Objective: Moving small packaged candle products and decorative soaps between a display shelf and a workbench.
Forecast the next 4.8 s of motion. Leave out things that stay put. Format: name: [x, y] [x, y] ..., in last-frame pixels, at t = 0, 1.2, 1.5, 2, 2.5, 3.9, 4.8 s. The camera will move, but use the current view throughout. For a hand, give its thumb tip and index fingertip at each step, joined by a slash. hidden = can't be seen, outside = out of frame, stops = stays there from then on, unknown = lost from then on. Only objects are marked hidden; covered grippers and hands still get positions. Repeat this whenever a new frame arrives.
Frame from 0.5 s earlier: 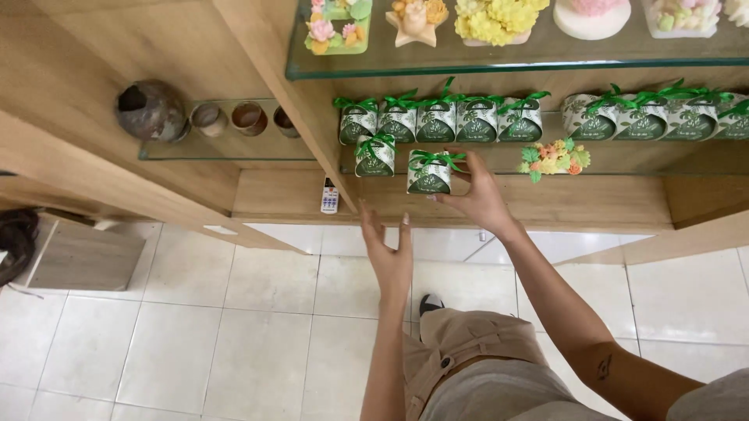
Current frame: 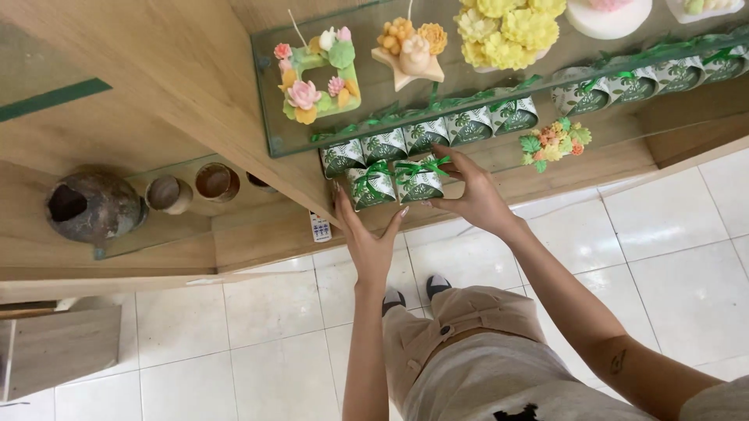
green and white gift box with ribbon: [418, 179] [423, 148] [423, 148] [423, 148] [423, 148] hidden hidden
left hand: [401, 210]/[339, 187] [392, 232]/[340, 205] [417, 275]/[395, 235] [522, 267]/[513, 218] outside outside outside
right hand: [427, 202]/[433, 146] [441, 202]/[475, 154] [485, 226]/[526, 197] [607, 296]/[647, 286] outside outside outside

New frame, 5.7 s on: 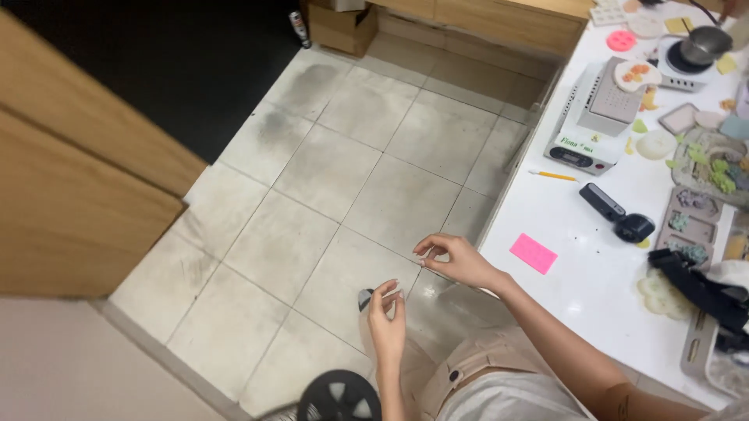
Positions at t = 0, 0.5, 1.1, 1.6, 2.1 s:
left hand: [400, 296]/[394, 283] [353, 136]/[357, 128] [389, 44]/[394, 41] [445, 2]/[452, 5] outside
right hand: [423, 260]/[420, 251] [420, 153]/[425, 145] [431, 27]/[438, 24] outside/[490, 2] outside

